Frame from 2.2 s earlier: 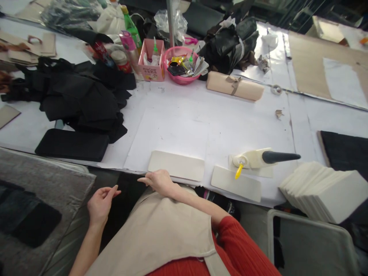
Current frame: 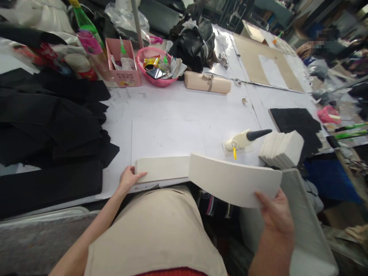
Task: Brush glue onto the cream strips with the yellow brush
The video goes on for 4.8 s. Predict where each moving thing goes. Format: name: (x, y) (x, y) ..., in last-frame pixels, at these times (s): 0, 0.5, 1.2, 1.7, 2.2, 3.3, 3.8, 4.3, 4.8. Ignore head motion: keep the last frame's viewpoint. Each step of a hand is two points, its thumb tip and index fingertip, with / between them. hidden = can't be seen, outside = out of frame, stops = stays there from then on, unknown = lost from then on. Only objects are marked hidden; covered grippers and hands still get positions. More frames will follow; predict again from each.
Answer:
yellow glue brush: (235, 153) (235, 153) (235, 153) (235, 154) (240, 154) (245, 161) (240, 163) (155, 170) (166, 165)
cream strip: (233, 181) (163, 170) stops
left hand: (147, 172)/(137, 170) (134, 169)/(134, 172) (139, 172)/(135, 174) (140, 172)/(136, 175) (142, 173)/(137, 175) (140, 172)/(136, 175) (142, 174)/(137, 176) stops
right hand: (255, 189)/(257, 178) (183, 170)/(187, 166) (233, 167)/(233, 166) (234, 154)/(233, 150) (239, 154)/(237, 150) (248, 160)/(248, 161) (243, 162)/(243, 164) (156, 171)/(157, 169) (169, 166)/(169, 165)

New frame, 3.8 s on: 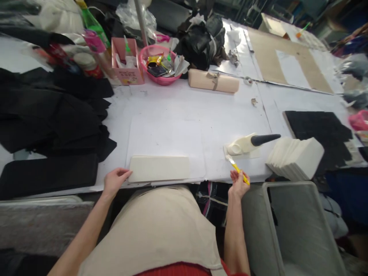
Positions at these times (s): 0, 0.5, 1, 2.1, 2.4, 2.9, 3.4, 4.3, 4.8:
yellow glue brush: (238, 170) (140, 169) (154, 165) (161, 180) (188, 181) (174, 183) (140, 176) stops
right hand: (241, 170)/(241, 172) (142, 170)/(144, 168) (157, 166)/(159, 165) (163, 181)/(165, 179) (188, 183)/(189, 181) (178, 184)/(178, 182) (140, 179)/(141, 176) (141, 176)/(141, 175) (142, 175)/(142, 176)

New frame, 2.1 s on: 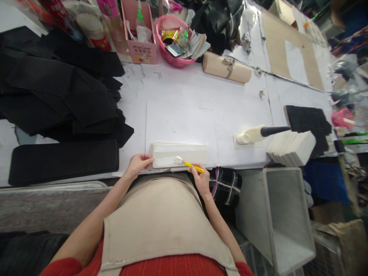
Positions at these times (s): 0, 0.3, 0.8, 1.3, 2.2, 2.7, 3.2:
yellow glue brush: (190, 166) (217, 166) (202, 168) (171, 162) (170, 160) (171, 162) (220, 163)
right hand: (193, 166)/(191, 165) (217, 168)/(216, 166) (206, 169)/(204, 167) (172, 165)/(170, 163) (173, 162)/(170, 161) (173, 162)/(172, 162) (221, 165)/(220, 164)

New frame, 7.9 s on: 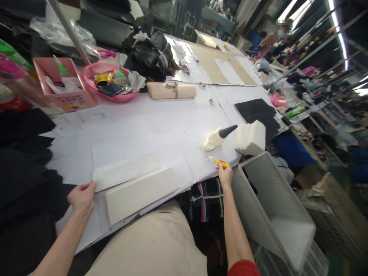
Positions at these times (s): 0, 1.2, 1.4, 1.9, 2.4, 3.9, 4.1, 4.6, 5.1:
yellow glue brush: (218, 162) (219, 151) (218, 152) (200, 167) (124, 198) (147, 206) (160, 204) (167, 198) (158, 199)
right hand: (219, 161)/(219, 160) (219, 153)/(217, 151) (221, 151)/(220, 151) (204, 168)/(204, 167) (127, 198)/(128, 195) (151, 207)/(151, 204) (158, 207)/(158, 202) (169, 198)/(169, 195) (162, 201)/(161, 197)

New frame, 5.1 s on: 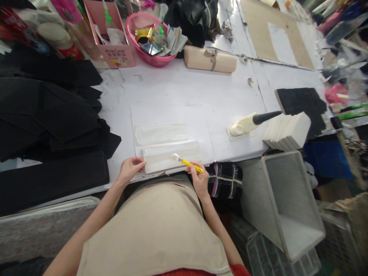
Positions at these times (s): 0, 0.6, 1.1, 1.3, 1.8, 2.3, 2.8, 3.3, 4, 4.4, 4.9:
yellow glue brush: (189, 164) (217, 158) (164, 160) (157, 163) (159, 171) (204, 157) (195, 167) (199, 164) (201, 156) (195, 169) (215, 167)
right hand: (192, 166)/(190, 163) (218, 160)/(216, 158) (170, 167)/(161, 165) (162, 170)/(153, 170) (161, 174)/(157, 172) (207, 160)/(206, 157) (196, 172)/(193, 169) (201, 169)/(198, 166) (200, 162)/(198, 159) (198, 175)/(194, 172) (215, 172)/(214, 167)

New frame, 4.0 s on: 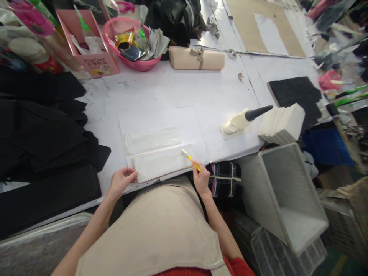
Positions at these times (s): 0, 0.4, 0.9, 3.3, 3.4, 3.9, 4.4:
yellow glue brush: (192, 161) (187, 175) (207, 171) (215, 163) (210, 164) (205, 165) (204, 164)
left hand: (139, 172)/(135, 173) (140, 172)/(135, 174) (136, 169)/(133, 170) (135, 165)/(132, 162) (135, 167)/(132, 164) (136, 168)/(133, 167) (134, 171)/(136, 171)
right hand: (192, 167)/(189, 164) (190, 181)/(186, 177) (208, 176)/(207, 171) (210, 168)/(204, 162) (204, 166)/(201, 163) (198, 170)/(197, 168) (197, 168)/(197, 167)

